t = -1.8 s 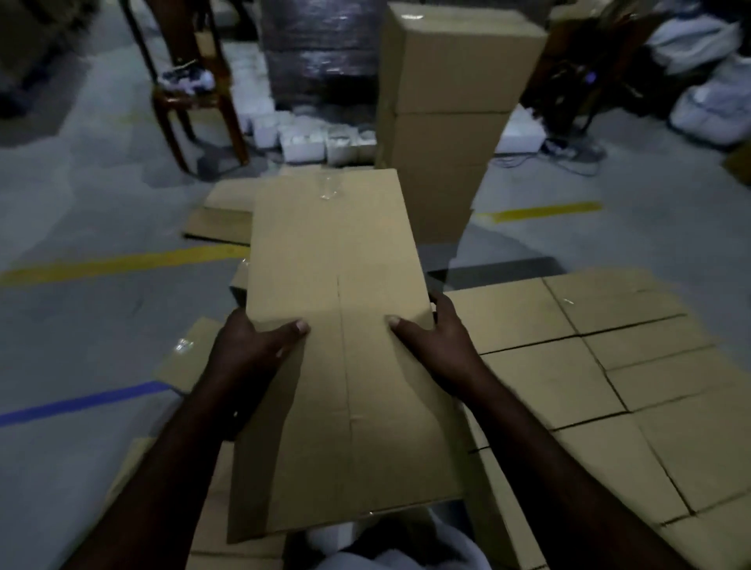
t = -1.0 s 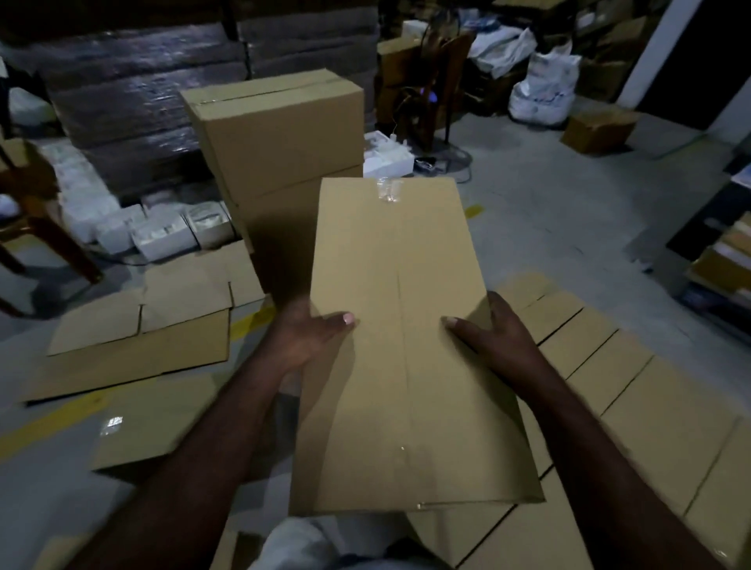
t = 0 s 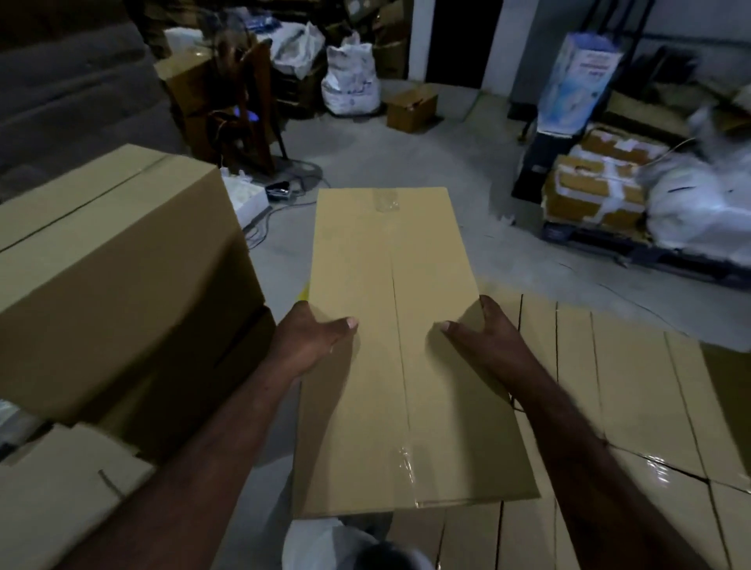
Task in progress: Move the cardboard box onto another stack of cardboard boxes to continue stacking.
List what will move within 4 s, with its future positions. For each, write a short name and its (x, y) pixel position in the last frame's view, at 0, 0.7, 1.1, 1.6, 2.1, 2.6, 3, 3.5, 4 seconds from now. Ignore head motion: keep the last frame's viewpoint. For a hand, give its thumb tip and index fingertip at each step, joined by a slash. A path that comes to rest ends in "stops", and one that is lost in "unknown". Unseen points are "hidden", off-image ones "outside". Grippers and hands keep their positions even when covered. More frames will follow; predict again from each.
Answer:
taped brown cardboard box: (399, 341) (479, 212) (535, 188) (565, 161) (632, 163) (730, 204) outside outside outside
left hand: (359, 316)/(331, 325) (471, 185)/(444, 163) (530, 161)/(529, 156) (575, 137)/(585, 136) (659, 135)/(677, 148) outside outside outside outside
right hand: (443, 321)/(461, 304) (515, 210)/(543, 206) (567, 187)/(602, 193) (585, 165)/(616, 180) (650, 171)/(676, 190) (744, 202)/outside outside outside outside

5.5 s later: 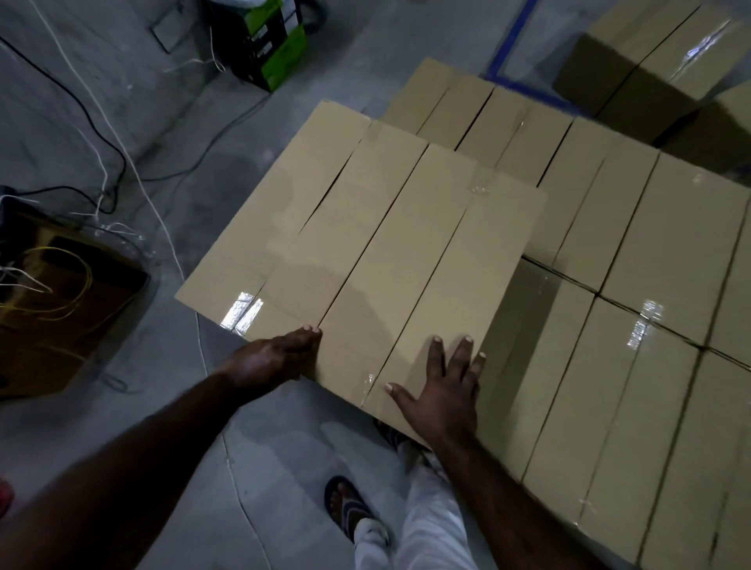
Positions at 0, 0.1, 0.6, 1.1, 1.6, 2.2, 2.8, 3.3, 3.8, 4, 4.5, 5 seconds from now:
left hand: (289, 376)/(315, 342) (283, 387)/(310, 344) (285, 386)/(305, 353) (327, 337)/(318, 323) (347, 318)/(324, 311) (345, 316)/(326, 309) (348, 322)/(327, 312) (437, 329)/(411, 291) outside outside unknown
right hand: (388, 381)/(439, 341) (390, 382)/(439, 343) (389, 381)/(439, 339) (424, 280)/(444, 264) (398, 157)/(420, 146) (397, 170)/(419, 145) (386, 194)/(409, 170) (475, 325)/(497, 310) outside unknown

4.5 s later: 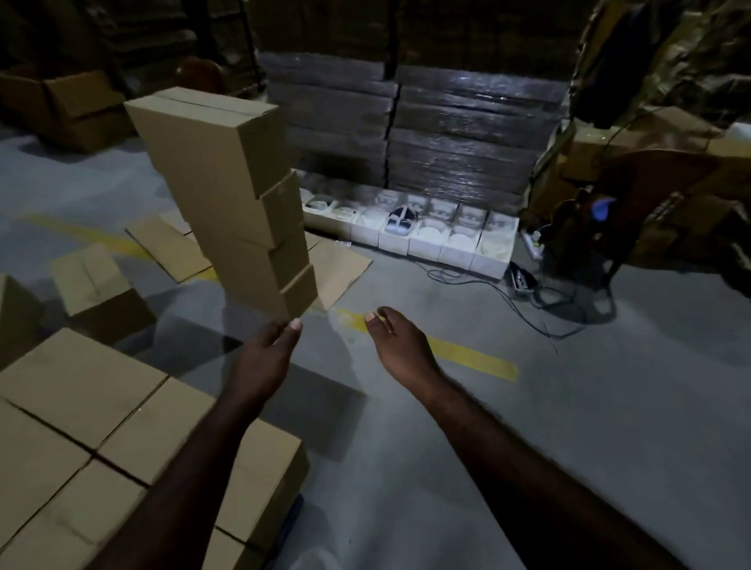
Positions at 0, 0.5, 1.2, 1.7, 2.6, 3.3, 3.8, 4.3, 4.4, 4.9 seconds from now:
taped brown cardboard box: (211, 141) (211, 141) (211, 141) (213, 140) (194, 151) (182, 255) (168, 390) (53, 568) outside outside
left hand: (297, 317)/(302, 322) (278, 172)/(281, 183) (231, 95)/(237, 106) (188, 101)/(175, 113) (174, 95)/(145, 106) (173, 183)/(132, 217) (151, 314)/(68, 395) outside outside outside
right hand: (367, 315)/(374, 324) (316, 168)/(320, 179) (257, 90)/(261, 101) (226, 94)/(232, 95) (181, 90)/(186, 93) (159, 170)/(133, 177) (125, 296)/(105, 295) outside outside outside

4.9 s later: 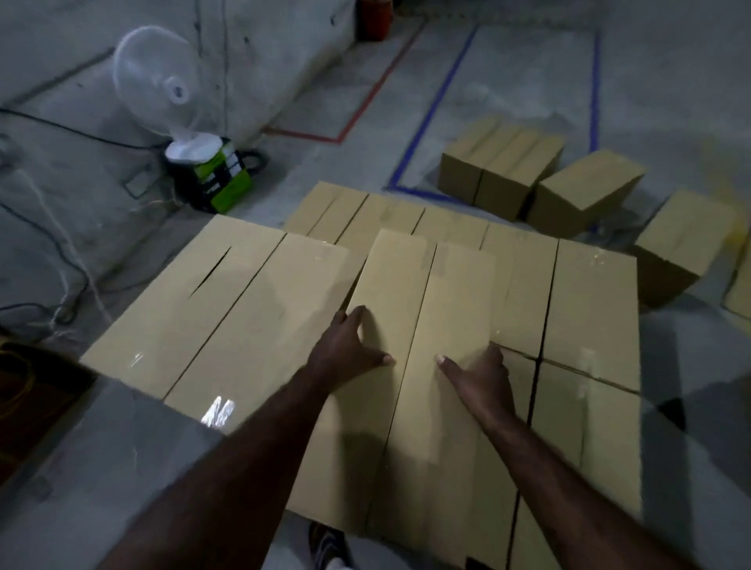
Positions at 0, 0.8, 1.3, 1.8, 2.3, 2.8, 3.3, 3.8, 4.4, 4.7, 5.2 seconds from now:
taped brown cardboard box: (405, 382) (378, 360) (377, 360) (380, 362) (380, 362) (381, 368) (384, 366) (384, 364) (377, 365) stops
left hand: (395, 360)/(363, 308) (353, 354)/(344, 320) (341, 366)/(336, 331) (281, 464)/(297, 397) (278, 466)/(298, 401) (328, 390)/(314, 362) (333, 375)/(320, 351) (328, 371)/(320, 350) (324, 361)/(314, 339) (349, 337)/(330, 319) (451, 404)/(447, 379)
right hand: (438, 354)/(484, 351) (397, 357)/(439, 355) (393, 360)/(444, 353) (384, 367)/(424, 356) (377, 365)/(420, 349) (363, 308)/(387, 288) (366, 270)/(390, 254) (366, 271)/(389, 255) (354, 305)/(373, 300) (380, 331)/(407, 325) (517, 435)/(553, 427)

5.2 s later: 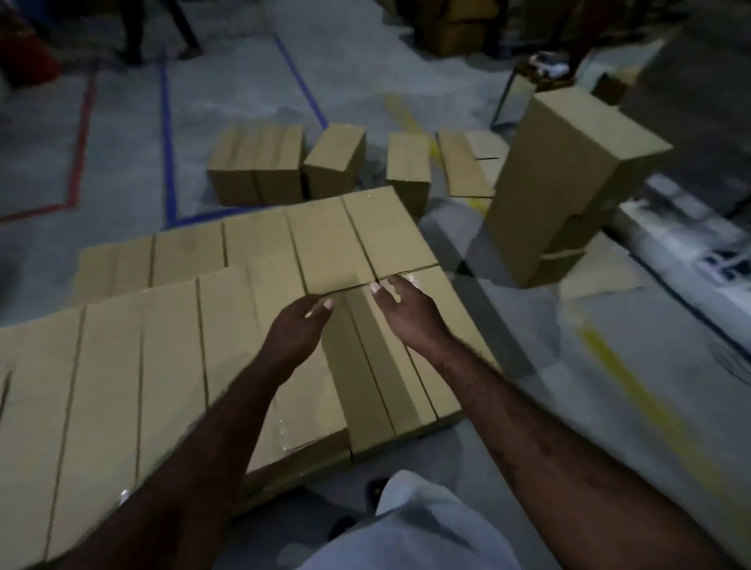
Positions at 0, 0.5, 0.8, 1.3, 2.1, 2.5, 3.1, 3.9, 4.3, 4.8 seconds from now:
taped brown cardboard box: (581, 147) (581, 147) (581, 147) (581, 147) (581, 147) (584, 140) (579, 144) (558, 190) (545, 241) (446, 281)
left hand: (330, 301)/(319, 296) (547, 269)/(517, 271) (686, 231)/(666, 246) (711, 160)/(685, 172) (637, 95)/(620, 109) (598, 112)/(575, 127) (602, 124)/(597, 122) (614, 160)/(608, 174) (616, 211)/(604, 227) (477, 256)/(464, 271)
right hand: (373, 285)/(389, 276) (557, 266)/(556, 270) (697, 231)/(684, 235) outside (668, 97)/(667, 108) (627, 109)/(630, 114) (621, 109)/(623, 116) (614, 129)/(587, 135) (592, 170)/(570, 171) (480, 218)/(477, 215)

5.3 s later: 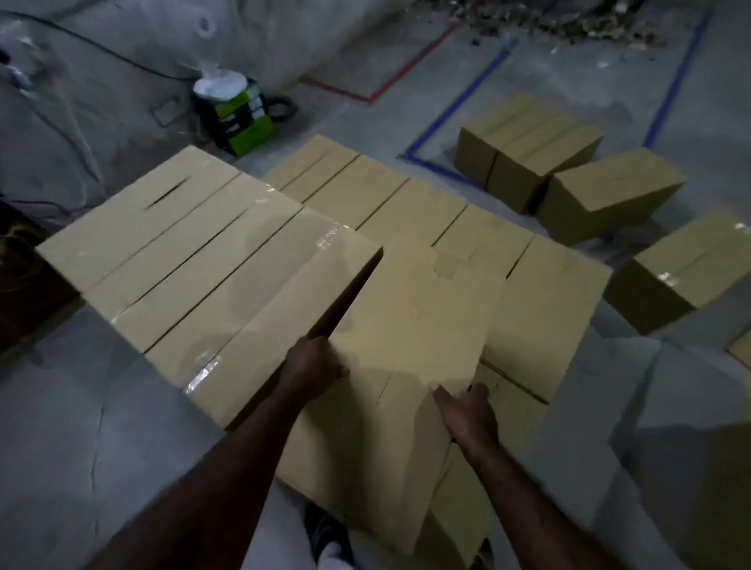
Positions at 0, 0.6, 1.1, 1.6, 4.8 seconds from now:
taped brown cardboard box: (393, 382) (358, 374) (359, 373) (356, 373) (319, 380)
left hand: (348, 370)/(330, 358) (303, 369)/(301, 359) (286, 380)/(286, 357) (287, 386)/(287, 355) (193, 440)/(222, 426)
right hand: (430, 384)/(463, 394) (389, 393)/(420, 404) (388, 393)/(421, 402) (374, 363)/(409, 338) (239, 375)/(245, 360)

